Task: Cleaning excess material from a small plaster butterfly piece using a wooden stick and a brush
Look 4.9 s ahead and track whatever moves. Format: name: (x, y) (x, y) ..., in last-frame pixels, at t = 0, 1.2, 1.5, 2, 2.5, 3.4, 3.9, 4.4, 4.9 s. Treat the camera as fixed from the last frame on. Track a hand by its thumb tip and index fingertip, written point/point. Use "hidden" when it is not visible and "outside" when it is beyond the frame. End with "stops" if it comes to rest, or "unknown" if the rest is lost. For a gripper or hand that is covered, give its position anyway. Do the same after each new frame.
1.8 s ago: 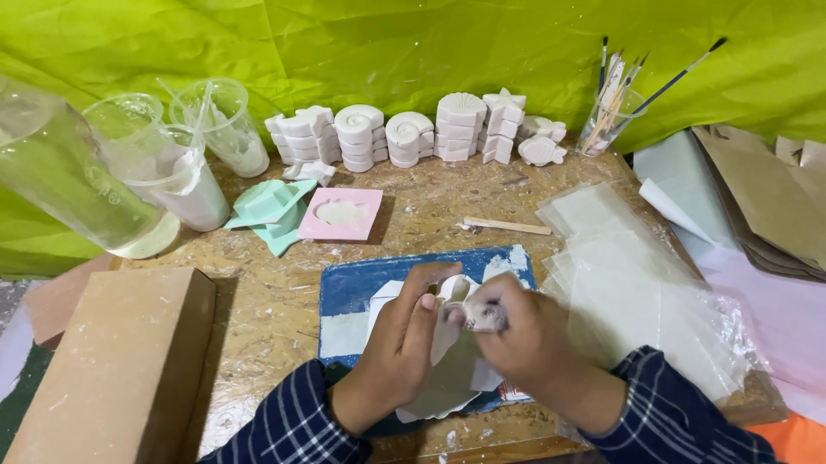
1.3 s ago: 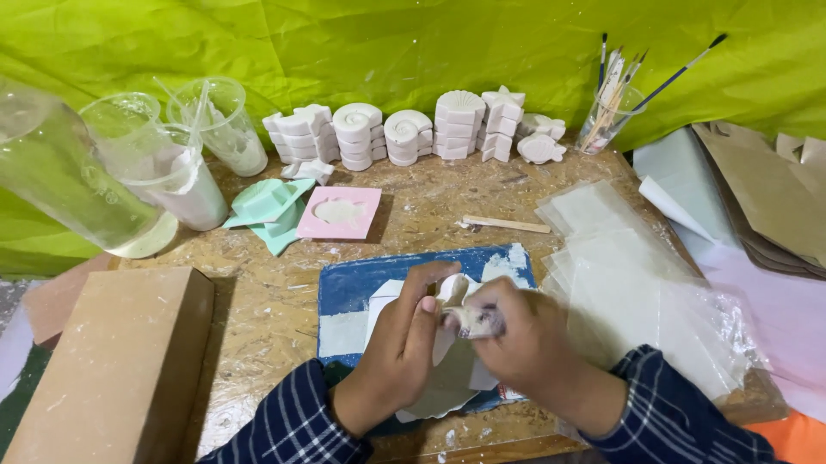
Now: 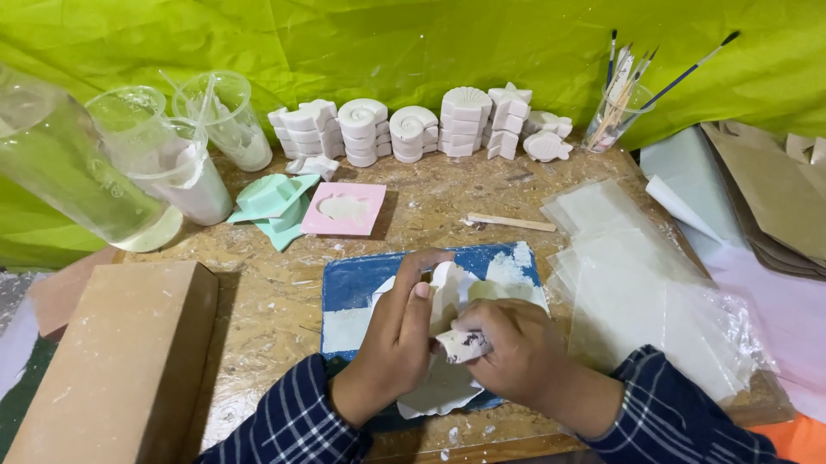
small white plaster figure: (444, 298) (411, 278) (417, 279) (428, 289) (434, 294) (439, 301) stops
plaster-coated scraper: (462, 344) (457, 294) (456, 308) (469, 289) (471, 295) (484, 270) (483, 270) (477, 278) (474, 284)
left hand: (424, 282)/(455, 263) (390, 251)/(421, 237) (391, 251)/(425, 237) (407, 262)/(443, 250) (415, 268)/(449, 253) (422, 272)/(451, 261) (424, 272)/(453, 267) (417, 268)/(449, 259) (419, 272)/(448, 262)
right hand: (434, 340)/(462, 333) (450, 294)/(460, 286) (430, 317)/(462, 296) (451, 297)/(472, 284) (454, 299)/(471, 289) (470, 281)/(487, 266) (479, 275)/(485, 264) (479, 283)/(481, 269) (467, 285)/(478, 277)

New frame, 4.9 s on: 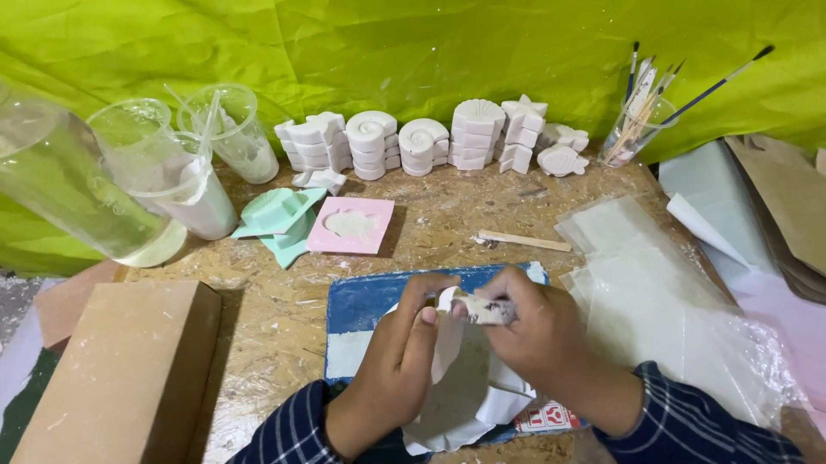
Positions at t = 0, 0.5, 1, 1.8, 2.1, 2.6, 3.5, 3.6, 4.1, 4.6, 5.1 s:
small white plaster figure: (447, 335) (445, 333) (441, 328) (437, 326) (434, 323) (437, 327) (441, 323) (439, 325) (442, 324) (448, 323) (449, 327)
plaster-coated scraper: (485, 311) (480, 324) (475, 328) (478, 321) (482, 313) (485, 316) (461, 373) (473, 340) (474, 337) (474, 350) (476, 360)
left hand: (428, 305)/(459, 290) (427, 305)/(460, 290) (422, 304)/(453, 281) (415, 302)/(446, 277) (411, 296)/(442, 274) (414, 301)/(449, 279) (420, 303)/(451, 283) (418, 301)/(450, 280) (423, 300)/(452, 280) (431, 307)/(462, 284) (428, 312)/(461, 289)
right hand: (478, 311)/(490, 303) (450, 329)/(484, 322) (455, 335)/(480, 325) (449, 338)/(483, 321) (454, 321)/(489, 308) (458, 320)/(490, 313) (462, 361)/(468, 369) (453, 341)/(473, 335) (462, 338)/(472, 331) (459, 353)/(470, 342) (453, 356)/(474, 344)

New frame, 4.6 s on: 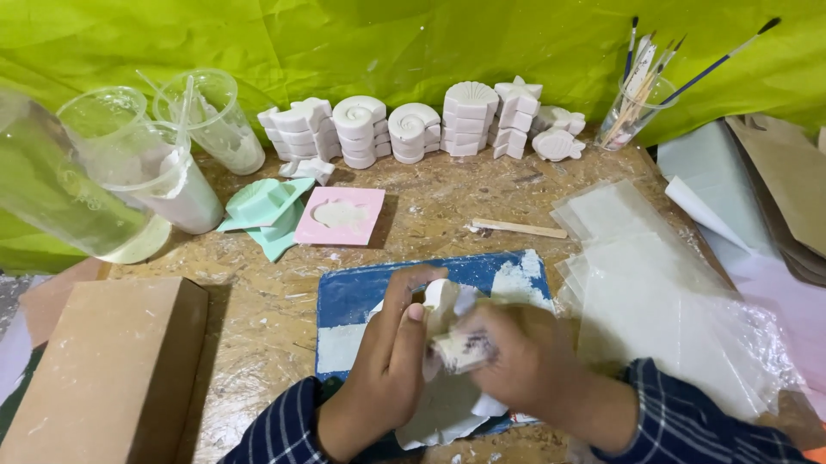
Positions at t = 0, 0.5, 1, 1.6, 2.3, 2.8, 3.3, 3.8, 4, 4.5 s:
small white plaster figure: (438, 320) (437, 324) (427, 328) (432, 328) (441, 327) (440, 326) (469, 332) (440, 335) (435, 315) (445, 312)
plaster-coated scraper: (462, 349) (463, 361) (467, 353) (471, 352) (458, 377) (460, 374) (535, 262) (506, 290) stops
flat wooden stick: (519, 228) (519, 228) (519, 228) (519, 228) (519, 228) (519, 228) (519, 228) (513, 246) (511, 251) (536, 283)
left hand: (418, 303)/(452, 278) (414, 309)/(450, 283) (408, 301)/(446, 278) (413, 303)/(449, 282) (418, 311)/(452, 284) (418, 307)/(454, 283) (465, 371)/(482, 319) (416, 305)/(451, 276) (412, 282)/(451, 272) (467, 322)/(462, 260)
right hand: (451, 348)/(462, 337) (445, 351)/(466, 339) (447, 341)/(467, 335) (462, 331)/(476, 327) (450, 367)/(465, 347) (440, 359)/(461, 346) (498, 254)/(521, 229) (520, 230)/(506, 215) (522, 236)/(516, 245) (521, 254)/(515, 225)

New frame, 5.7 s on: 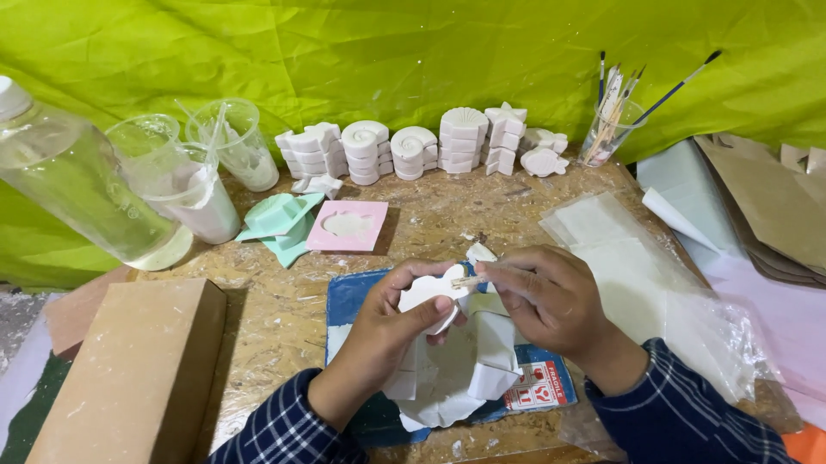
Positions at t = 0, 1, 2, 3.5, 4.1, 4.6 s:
small white plaster figure: (434, 295) (431, 288) (423, 273) (421, 270) (409, 266) (412, 272)
flat wooden stick: (484, 277) (435, 286) (415, 306) (423, 286) (423, 299) (459, 279)
left hand: (449, 299)/(453, 276) (426, 273)/(441, 260) (414, 265)/(426, 253) (425, 271)/(410, 243) (411, 266)/(391, 242) (416, 268)/(381, 240)
right hand: (500, 279)/(481, 266) (469, 297)/(469, 282) (452, 317)/(451, 299) (457, 298)/(460, 282) (455, 310)/(455, 297) (464, 301)/(465, 264)

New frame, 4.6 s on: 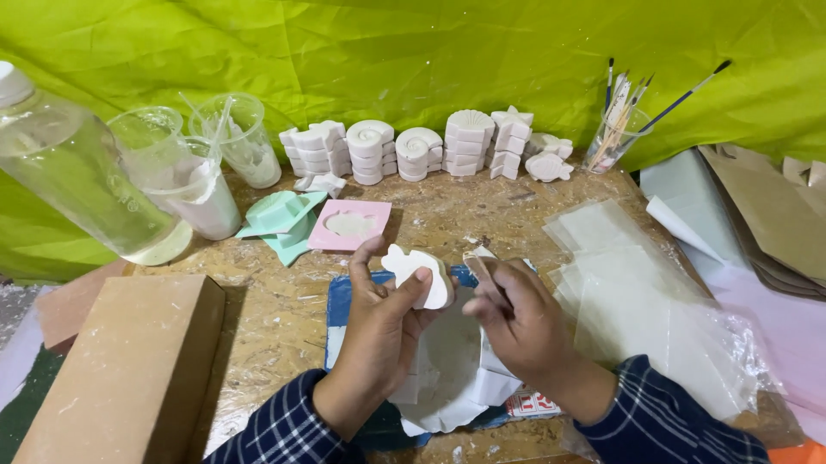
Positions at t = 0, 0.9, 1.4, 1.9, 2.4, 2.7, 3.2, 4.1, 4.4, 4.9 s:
flat wooden stick: (488, 284) (454, 277) (450, 278) (447, 277) (448, 281) (448, 277) (428, 299) (429, 297) (431, 304) (425, 316)
left hand: (423, 271)/(387, 241) (426, 269)/(419, 259) (425, 270)/(416, 260) (422, 265)/(422, 268) (426, 272)/(427, 250) (424, 268)/(427, 251) (414, 257)/(414, 246) (411, 259)/(414, 250) (411, 260)/(413, 249) (406, 256)/(403, 246)
right hand: (471, 306)/(472, 268) (475, 292)/(462, 264) (474, 291)/(456, 268) (464, 292)/(457, 268) (466, 293)/(457, 274) (466, 290)/(460, 272) (451, 312)/(436, 292) (453, 309)/(439, 291) (456, 312)/(440, 296) (453, 324)/(435, 307)

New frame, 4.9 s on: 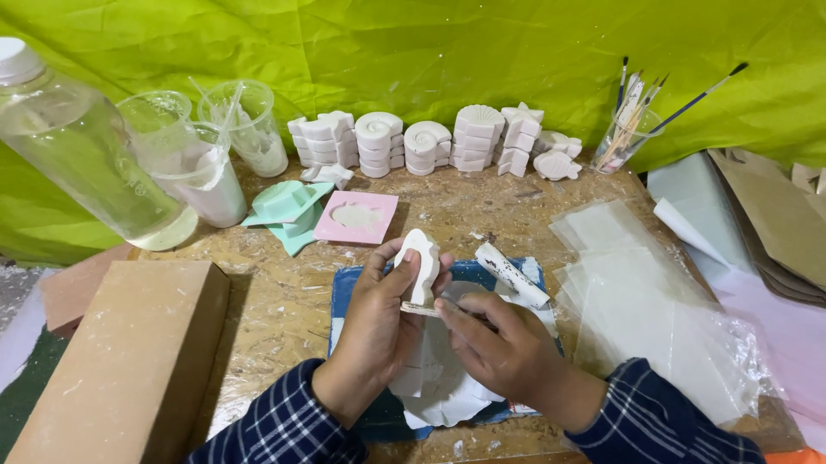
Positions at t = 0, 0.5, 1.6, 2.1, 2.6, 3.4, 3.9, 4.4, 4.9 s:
small white plaster figure: (418, 268) (423, 276) (421, 267) (421, 271) (440, 290) (438, 289) (430, 279) (427, 278) (419, 274)
flat wooden stick: (432, 312) (441, 307) (456, 274) (456, 273) (468, 260) (470, 289) (443, 299) (448, 296) (450, 289)
left hand: (415, 252)/(411, 241) (415, 254)/(420, 250) (432, 267)/(419, 242) (422, 255)/(408, 259) (439, 266)/(447, 254) (439, 263)/(445, 252) (428, 256)/(433, 242) (425, 254)/(430, 240) (412, 247)/(430, 242)
right hand: (460, 321)/(443, 303) (434, 332)/(440, 293) (493, 286)/(470, 270) (475, 291)/(468, 267) (491, 279)/(482, 254) (498, 283)/(472, 277) (462, 306)/(453, 290) (469, 305)/(461, 287) (481, 300)/(464, 283)

